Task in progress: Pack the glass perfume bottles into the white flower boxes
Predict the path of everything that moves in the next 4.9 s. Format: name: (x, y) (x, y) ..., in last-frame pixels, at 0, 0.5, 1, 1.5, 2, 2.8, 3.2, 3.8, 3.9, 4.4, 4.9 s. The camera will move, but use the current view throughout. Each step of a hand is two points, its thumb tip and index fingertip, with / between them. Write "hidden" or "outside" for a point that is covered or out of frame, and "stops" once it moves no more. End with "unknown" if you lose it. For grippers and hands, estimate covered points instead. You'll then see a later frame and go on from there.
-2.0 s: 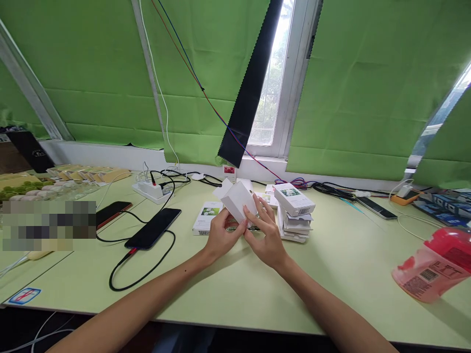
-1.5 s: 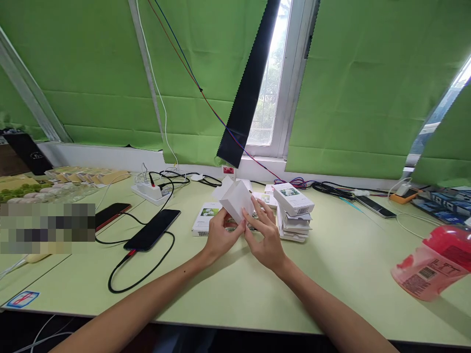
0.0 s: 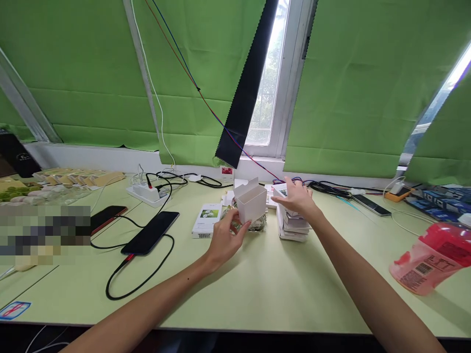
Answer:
white cardboard box insert: (251, 202) (251, 202) (237, 191) (226, 186) (233, 190) (236, 195) (235, 195) (235, 196) (235, 196) (236, 197) (243, 200)
white box with green flower picture: (288, 196) (291, 189) (278, 192) (259, 211) (253, 228) stops
left hand: (250, 221)/(245, 213) (250, 222)/(245, 214) (242, 213)/(235, 209) (235, 210)/(226, 207) (236, 210)/(229, 208) (240, 214)/(230, 214) (241, 213)/(230, 214) (239, 214)/(228, 216) (240, 215)/(229, 216) (242, 216)/(231, 217) (247, 218)/(236, 219)
right hand: (273, 196)/(283, 180) (282, 192)/(282, 173) (275, 189)/(269, 172) (252, 219)/(264, 181) (243, 233)/(256, 190) (238, 239)/(254, 197) (238, 237)/(254, 203) (238, 236)/(257, 204) stops

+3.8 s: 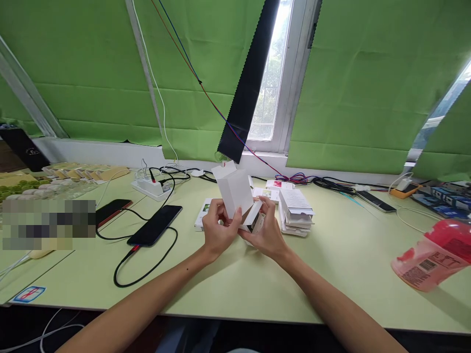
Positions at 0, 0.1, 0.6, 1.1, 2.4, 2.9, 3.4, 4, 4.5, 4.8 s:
white cardboard box insert: (235, 190) (235, 190) (237, 191) (243, 194) (244, 196) (242, 196) stops
white box with green flower picture: (252, 223) (252, 223) (253, 223) (253, 224) (252, 229) (251, 232) stops
left hand: (240, 208)/(229, 210) (240, 209)/(229, 210) (243, 210)/(232, 211) (248, 213)/(236, 213) (242, 202)/(237, 205) (242, 202)/(239, 201) (241, 203)/(236, 196) stops

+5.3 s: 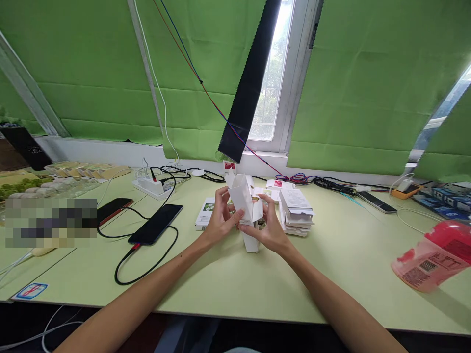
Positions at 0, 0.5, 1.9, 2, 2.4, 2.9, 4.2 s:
white cardboard box insert: (241, 197) (243, 198) (239, 206) (239, 206) (241, 207) (243, 208) (243, 213)
left hand: (245, 209)/(234, 192) (247, 213)/(236, 192) (238, 207)/(230, 182) (240, 208)/(230, 185) (243, 210)/(232, 193) (246, 211)/(238, 200) (245, 210)/(244, 215)

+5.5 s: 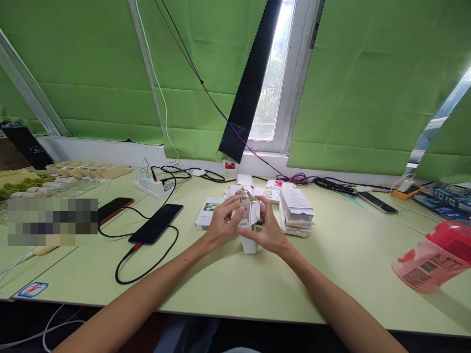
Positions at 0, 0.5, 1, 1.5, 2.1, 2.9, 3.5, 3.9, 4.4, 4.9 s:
white cardboard box insert: (244, 214) (245, 214) (245, 213) (246, 214) (246, 214) (246, 213) (247, 212) (250, 210) (253, 206) (259, 201)
white box with green flower picture: (249, 233) (250, 233) (250, 233) (250, 233) (251, 232) (251, 232) (252, 232) (253, 231) (253, 228) (257, 220)
left hand: (243, 207)/(247, 214) (244, 206)/(247, 214) (244, 206)/(249, 216) (244, 206)/(248, 215) (244, 208)/(251, 212) (244, 209)/(251, 203) (244, 209)/(250, 200) (241, 207)/(250, 197) (247, 215)/(248, 193) (250, 221)/(247, 197)
right hand: (238, 231)/(254, 198) (239, 230)/(254, 197) (237, 232)/(254, 198) (239, 227)/(256, 197) (240, 226)/(256, 197) (240, 228)/(256, 198) (240, 228)/(257, 199) (243, 224)/(260, 197) (249, 217)/(266, 196) (254, 211)/(273, 191)

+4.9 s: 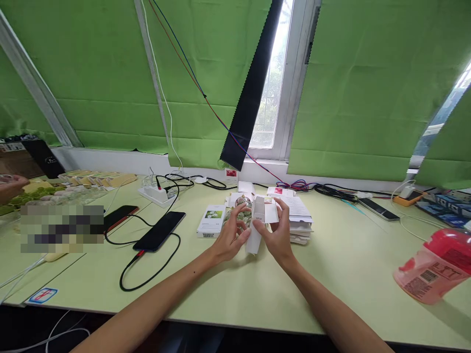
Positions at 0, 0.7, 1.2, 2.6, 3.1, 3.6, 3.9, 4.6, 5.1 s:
white box with green flower picture: (256, 227) (257, 223) (253, 220) (250, 217) (246, 217) (248, 204) (272, 187) (288, 196) (289, 201)
left hand: (250, 229)/(247, 205) (260, 244)/(252, 212) (258, 241)/(247, 214) (258, 241)/(245, 203) (259, 243)/(245, 203) (259, 238)/(247, 207) (253, 231)/(253, 226) (257, 246)/(256, 253) (258, 249)/(257, 255)
right hand: (253, 219)/(272, 199) (252, 220)/(273, 198) (247, 226)/(266, 198) (248, 220)/(261, 201) (242, 227)/(258, 200) (244, 220)/(259, 192) (267, 196)/(279, 177) (286, 200)/(292, 189) (278, 201)/(283, 189)

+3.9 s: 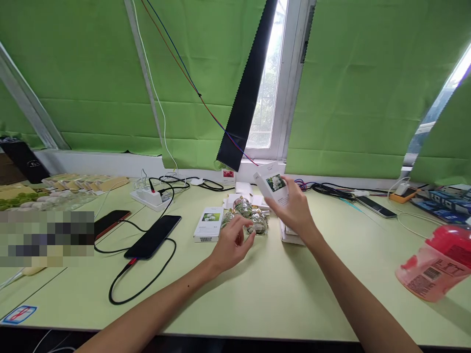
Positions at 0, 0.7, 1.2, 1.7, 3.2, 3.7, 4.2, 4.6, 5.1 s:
white box with green flower picture: (273, 187) (289, 196) (290, 201) (294, 202) stops
white box with pink flower picture: (275, 194) (275, 194) (275, 194) (275, 194) hidden hidden (265, 204) (258, 193) (240, 173)
left hand: (254, 233)/(253, 228) (258, 249)/(257, 257) (258, 252)/(258, 259) (258, 254)/(257, 262) (261, 259)/(257, 267) (262, 260)/(256, 269) (263, 263)/(259, 270) (262, 261)/(257, 271) (258, 246)/(258, 253)
right hand: (267, 196)/(278, 177) (286, 200)/(292, 189) (277, 201)/(282, 189) (251, 210)/(250, 203) unknown

